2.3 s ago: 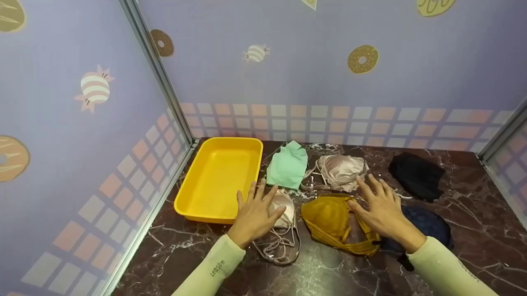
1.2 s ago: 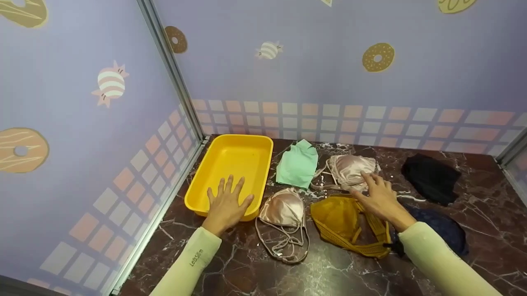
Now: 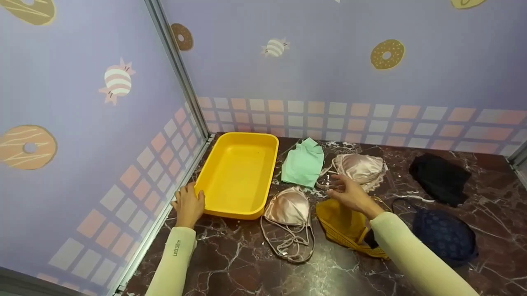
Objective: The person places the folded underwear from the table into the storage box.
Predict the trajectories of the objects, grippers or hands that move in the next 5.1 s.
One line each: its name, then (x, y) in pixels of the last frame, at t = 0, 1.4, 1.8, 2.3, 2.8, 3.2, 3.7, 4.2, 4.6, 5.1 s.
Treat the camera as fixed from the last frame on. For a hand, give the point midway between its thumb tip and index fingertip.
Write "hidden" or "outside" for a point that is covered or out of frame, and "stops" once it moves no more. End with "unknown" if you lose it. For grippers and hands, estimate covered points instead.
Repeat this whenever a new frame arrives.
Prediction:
pink satin bra with thin straps: (288, 208) (288, 208) (284, 207) (283, 207) (283, 206) (285, 205) (291, 197) (289, 177) (273, 161) (248, 147)
right hand: (326, 181) (292, 199) (289, 199) (288, 200) (289, 198) (294, 195) (298, 186) (298, 169) (286, 157) (260, 143)

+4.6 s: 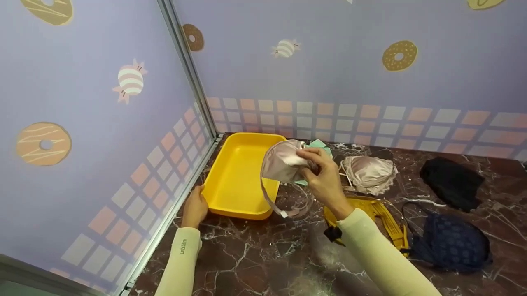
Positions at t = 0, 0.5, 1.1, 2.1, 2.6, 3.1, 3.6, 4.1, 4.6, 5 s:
pink satin bra with thin straps: (284, 162) (259, 147) (245, 167) (249, 195) (248, 200) (255, 199) stops
right hand: (296, 157) (271, 144) (254, 162) (250, 190) (257, 190) (288, 181) (309, 181) (337, 182) (355, 189) (351, 197)

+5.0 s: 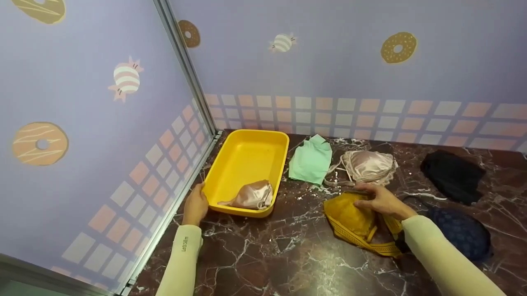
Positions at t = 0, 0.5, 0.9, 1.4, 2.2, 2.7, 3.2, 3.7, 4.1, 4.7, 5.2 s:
mustard yellow bra: (352, 218) (352, 218) (350, 218) (350, 217) (351, 213) (356, 202) (352, 182) (336, 166) (306, 152) (273, 142) (248, 148)
right hand: (350, 192) (345, 199) (345, 201) (347, 200) (349, 199) (356, 189) (356, 174) (342, 159) (316, 145) (282, 134) (256, 143)

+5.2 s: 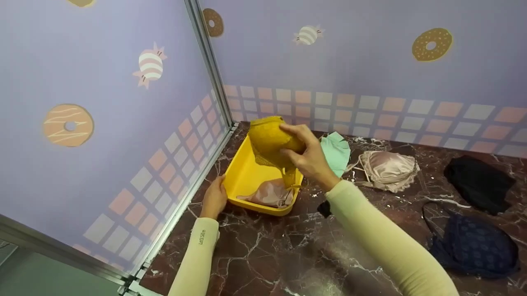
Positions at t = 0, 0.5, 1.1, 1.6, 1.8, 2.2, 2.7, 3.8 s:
mustard yellow bra: (272, 141) (270, 169) (271, 186) stops
right hand: (278, 136) (272, 161) (275, 177) (280, 180) (287, 177) (312, 171) (340, 169) (417, 183)

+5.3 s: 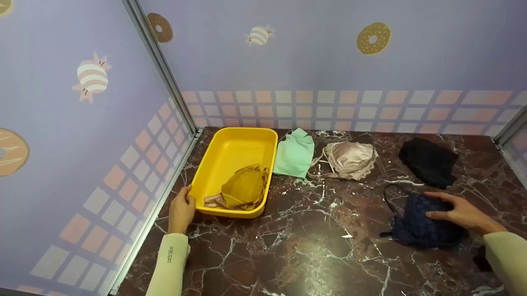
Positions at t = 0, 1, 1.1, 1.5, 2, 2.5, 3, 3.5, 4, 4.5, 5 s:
navy blue lace bra: (428, 220) (426, 223) (427, 223) (426, 223) (427, 219) (423, 197) (387, 167) (333, 154) (294, 152) (250, 159) (224, 171)
right hand: (422, 199) (418, 204) (417, 204) (418, 205) (420, 197) (414, 175) (386, 151) (338, 138) (300, 135) (256, 140) (226, 151)

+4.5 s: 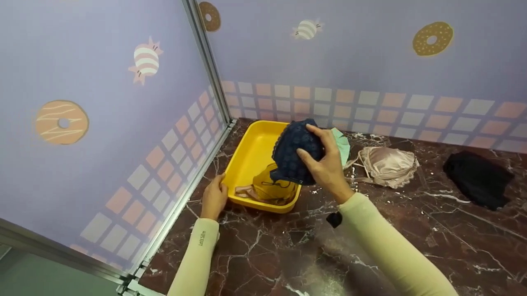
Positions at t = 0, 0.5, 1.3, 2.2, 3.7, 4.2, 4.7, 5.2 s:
navy blue lace bra: (296, 153) (266, 162) (256, 182) stops
mint green bra: (341, 148) (341, 148) (341, 148) (341, 148) (329, 153) (330, 166) stops
right hand: (300, 134) (267, 143) (256, 164) (249, 188) (324, 177) (338, 186) (334, 163) (331, 162)

